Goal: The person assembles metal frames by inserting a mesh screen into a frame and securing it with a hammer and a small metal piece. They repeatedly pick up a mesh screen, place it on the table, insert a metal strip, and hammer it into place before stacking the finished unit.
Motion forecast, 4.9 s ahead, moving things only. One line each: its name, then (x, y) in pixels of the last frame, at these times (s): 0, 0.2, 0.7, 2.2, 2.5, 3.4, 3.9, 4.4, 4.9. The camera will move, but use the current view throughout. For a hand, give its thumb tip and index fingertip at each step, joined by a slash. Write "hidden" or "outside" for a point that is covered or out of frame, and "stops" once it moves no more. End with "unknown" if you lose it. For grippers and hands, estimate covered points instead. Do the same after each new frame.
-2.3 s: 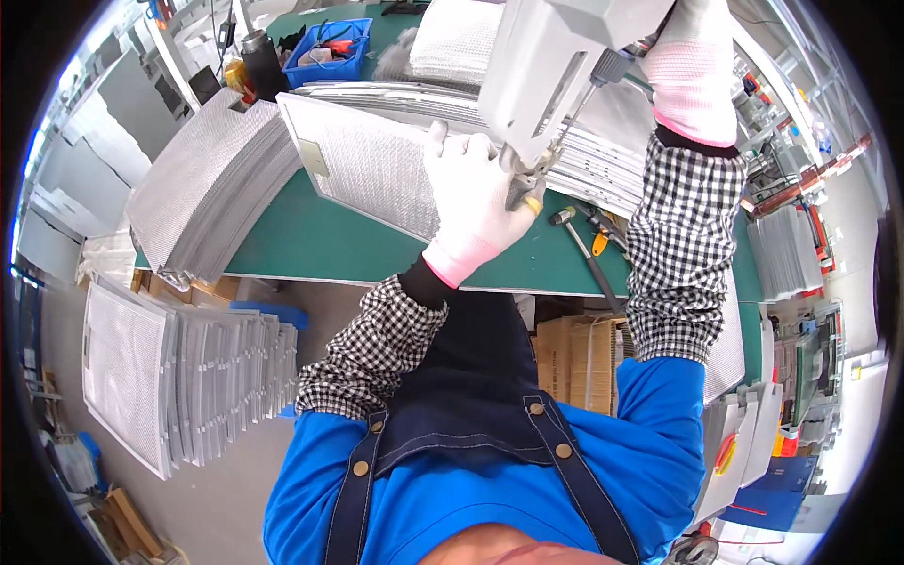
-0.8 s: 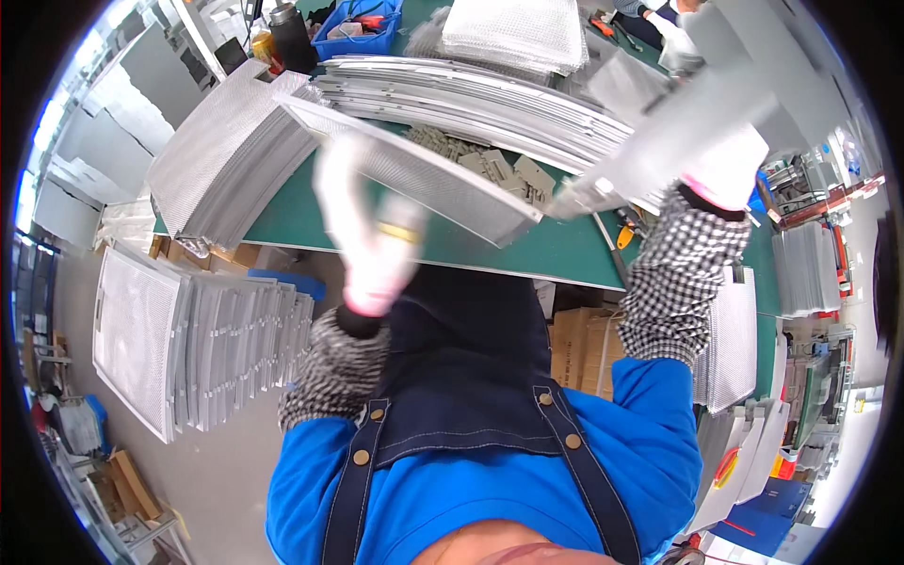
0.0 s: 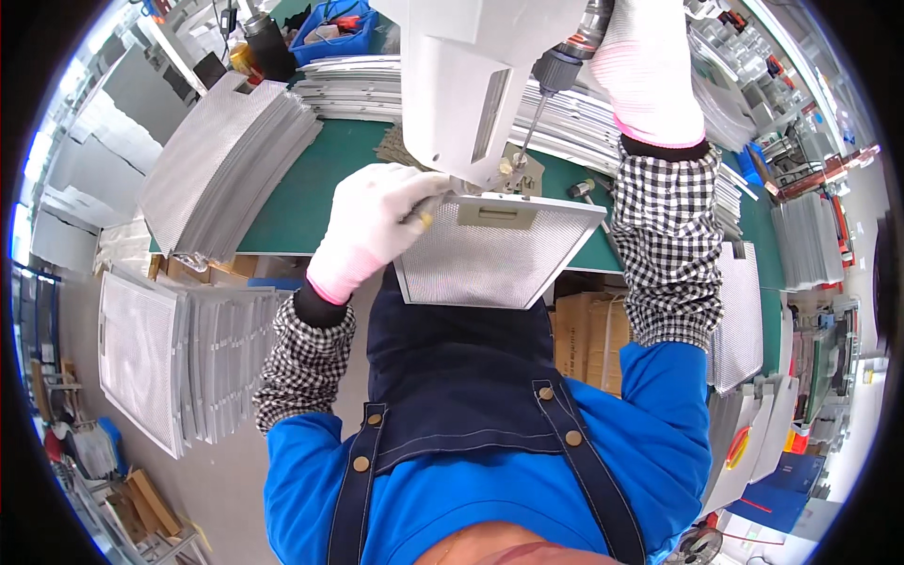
framed metal mesh filter: (487, 254) (495, 256) (494, 261) (314, 176) (93, 328) (133, 341) stops
electric screwdriver with screw feeder: (494, 71) (490, 64) (464, 77) outside stops
notched metal mesh sheet: (201, 155) (201, 155) (201, 155) (201, 155) (201, 155) (201, 155) (241, 100) hidden (524, 193)
fine metal mesh sheet: hidden hidden hidden (650, 69) (650, 69) (650, 69) (650, 69) (662, 72) (701, 78)
left hand: (438, 202)/(441, 184) (472, 216)/(458, 187) (465, 219)/(475, 184) (204, 225)/(198, 218) (62, 405)/(56, 397) (207, 103)/(207, 87) (259, 59)/(252, 49) unknown
right hand: outside outside outside (637, 76)/(660, 72) (657, 105)/(674, 112) (754, 107)/(765, 109) (675, 119)/(683, 124) (659, 115)/(686, 123) (700, 90)/(704, 86)

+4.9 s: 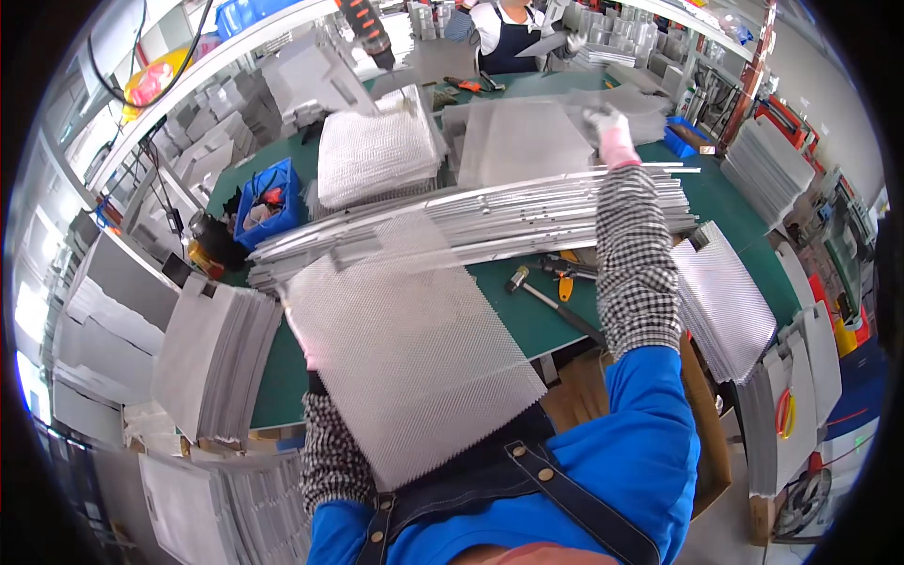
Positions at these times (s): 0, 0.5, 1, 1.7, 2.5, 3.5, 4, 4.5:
notched metal mesh sheet: (410, 353) (409, 387) (412, 386) (401, 383) (393, 386) (388, 381) (388, 386) (397, 377)
fine metal mesh sheet: (530, 138) (469, 182) (469, 185) (386, 387) (412, 391) hidden hidden hidden
corrugated metal mesh sheet: (376, 153) (376, 153) (376, 153) (376, 153) (376, 153) (360, 141) (373, 142) (382, 127)
left hand: (278, 280)/(316, 252) (318, 302)/(360, 279) (318, 302)/(367, 284) (321, 309)/(356, 297) (315, 315)/(362, 290) (327, 311)/(376, 287) (329, 309)/(380, 285) (337, 309)/(377, 290)
right hand: (582, 112)/(585, 104) (608, 170)/(606, 159) (618, 164)/(615, 153) (489, 332)/(480, 318) (494, 345)/(491, 329) (416, 101)/(425, 90) (435, 120)/(446, 103) (443, 113)/(455, 94)

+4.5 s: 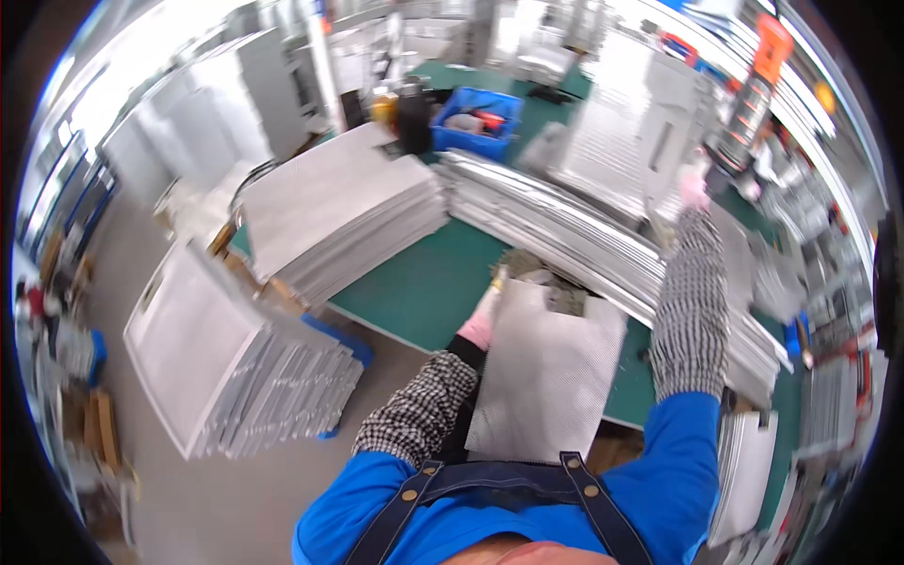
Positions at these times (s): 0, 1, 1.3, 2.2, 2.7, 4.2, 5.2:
notched metal mesh sheet: (548, 370) (548, 374) (544, 374) (538, 379) (545, 384) (539, 375) (522, 369)
corrugated metal mesh sheet: (629, 148) (621, 166) (626, 160) (559, 386) (557, 392) hidden hidden
fine metal mesh sheet: (718, 251) (718, 251) (718, 251) (718, 251) (718, 251) (688, 323) hidden
left hand: (504, 265)/(547, 276) (499, 265)/(537, 276) (498, 264)/(535, 274) (490, 260)/(532, 271) (491, 260)/(536, 273) (480, 260)/(524, 271) (468, 259)/(495, 264)
right hand: (673, 176)/(690, 170) (666, 159)/(676, 157) (672, 154)/(674, 144) (609, 403)/(607, 391) (605, 407)/(604, 391) (715, 369)/(724, 353) (647, 402)/(652, 391)

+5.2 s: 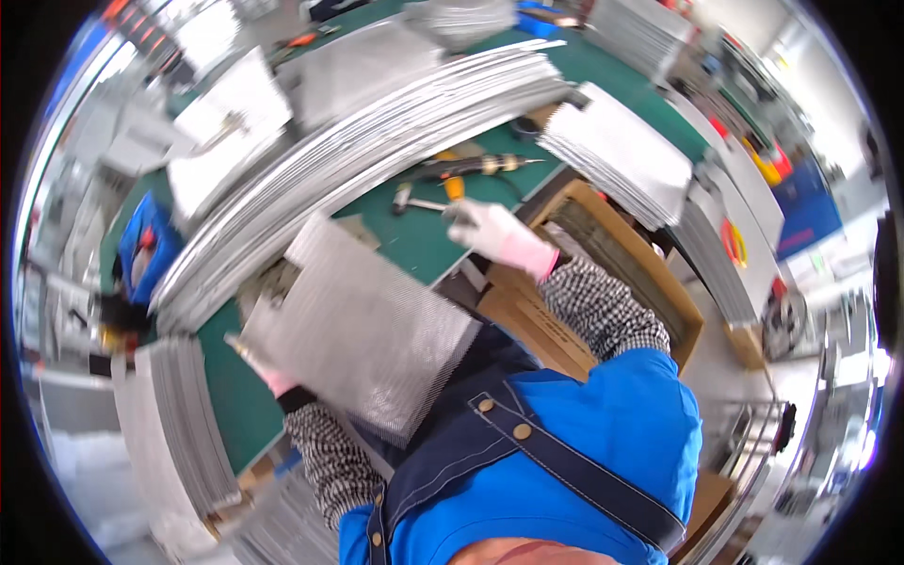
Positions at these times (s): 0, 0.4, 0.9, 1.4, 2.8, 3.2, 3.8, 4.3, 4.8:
notched metal mesh sheet: (360, 328) (361, 321) (365, 321) (372, 328) (365, 329) (393, 385) (382, 351) (382, 352) (387, 339)
notched coarse metal mesh sheet: (624, 148) (631, 156) (698, 77) (369, 332) hidden hidden hidden hidden hidden
beige plastic handle plate: hidden hidden hidden hidden hidden hidden (372, 155) (327, 256) (330, 284)
left hand: (231, 334)/(253, 304) (229, 325)/(252, 303) (233, 318)/(260, 294) (231, 321)/(263, 277) (246, 366)/(255, 318) (326, 450)/(345, 343) (286, 371)/(314, 298) (283, 354)/(313, 290) (291, 320)/(270, 294)
right hand: (455, 231)/(450, 216) (627, 174)/(637, 154) (720, 116)/(721, 95) (412, 250)/(397, 236) (452, 316)/(444, 309) (437, 258)/(426, 244) (371, 166)/(369, 154) (337, 254)/(332, 238) (339, 275)/(325, 265)

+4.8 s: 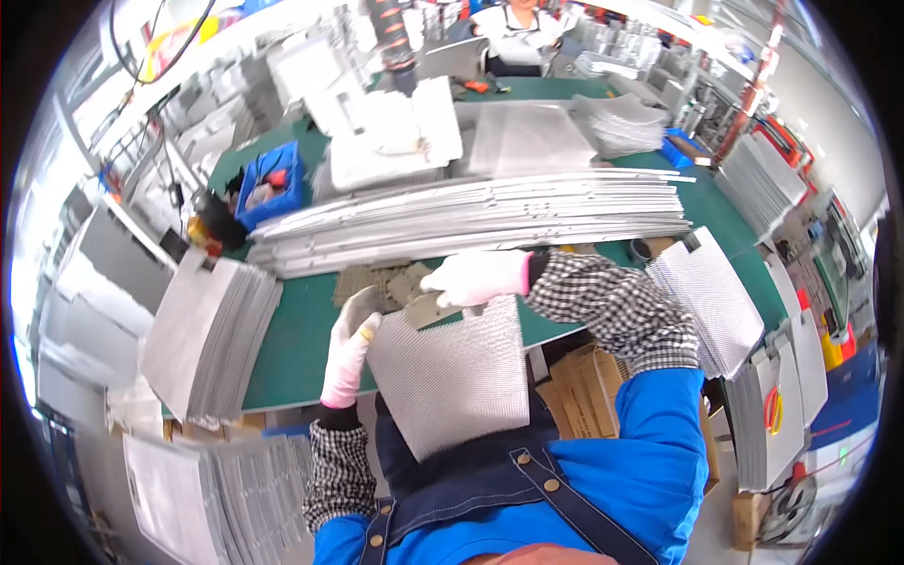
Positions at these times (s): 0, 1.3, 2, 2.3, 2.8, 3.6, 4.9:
notched metal mesh sheet: (455, 374) (452, 372) (458, 374) (450, 376) (452, 359) (466, 374) (484, 379)
beige plastic handle plate: (431, 308) (440, 308) (451, 311) (426, 311) (442, 302) (475, 321) (490, 346)
aluminum frame strip: hidden hidden hidden hidden (506, 239) (394, 298) (452, 341)
left hand: (385, 319)/(371, 290) (412, 310)/(410, 296) (430, 327)/(436, 292) (402, 323)/(396, 306) (373, 298)/(384, 294) (400, 323)/(400, 311) (424, 353)/(407, 346)
right hand: (443, 304)/(433, 291) (476, 299)/(461, 284) (477, 304)/(471, 295) (441, 304)/(419, 291) (556, 221)/(552, 216) (434, 302)/(432, 287) (492, 347)/(482, 327)

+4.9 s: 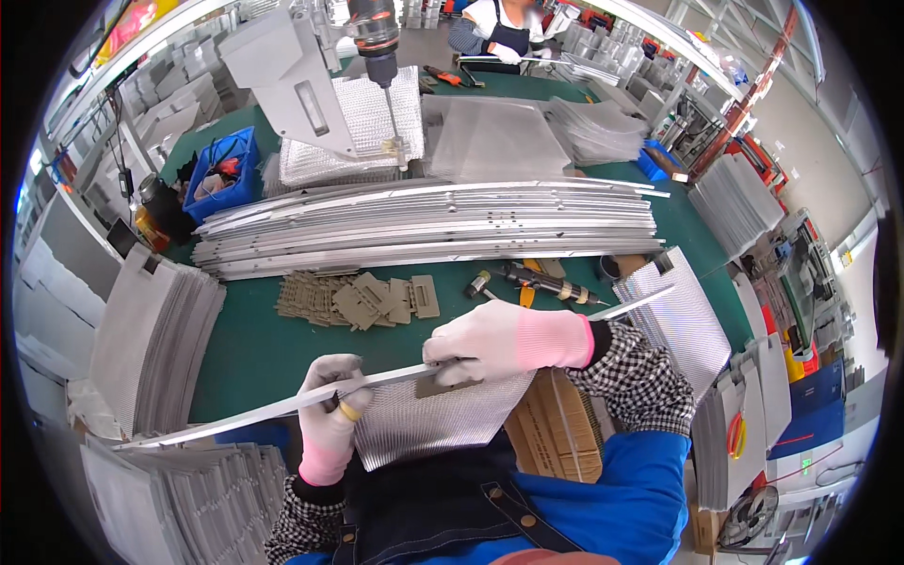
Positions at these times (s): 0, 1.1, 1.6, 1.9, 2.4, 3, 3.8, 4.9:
notched metal mesh sheet: (438, 417) (419, 414) (427, 394) (427, 392) (410, 364) (512, 272) (486, 280) (415, 406)
beige plastic handle plate: (445, 381) (397, 369) (389, 352) (404, 338) (378, 306) (571, 179) (535, 190) (317, 397)
aluminum frame strip: (403, 374) (397, 351) (394, 319) (407, 309) (381, 273) (570, 142) (538, 165) (302, 391)
left hand: (372, 389)/(354, 378) (362, 380)/(343, 365) (330, 352)/(307, 347) (353, 338)/(338, 329) (285, 339)/(288, 309) (457, 126)/(422, 123) (380, 346)/(382, 339) (395, 518)/(410, 486)
right hand: (447, 383)/(436, 358) (479, 347)/(485, 326) (506, 312)/(497, 285) (504, 363)/(498, 332) (503, 377)/(494, 366) (585, 319)/(573, 298) (564, 330)/(549, 312) (433, 360)/(430, 331)

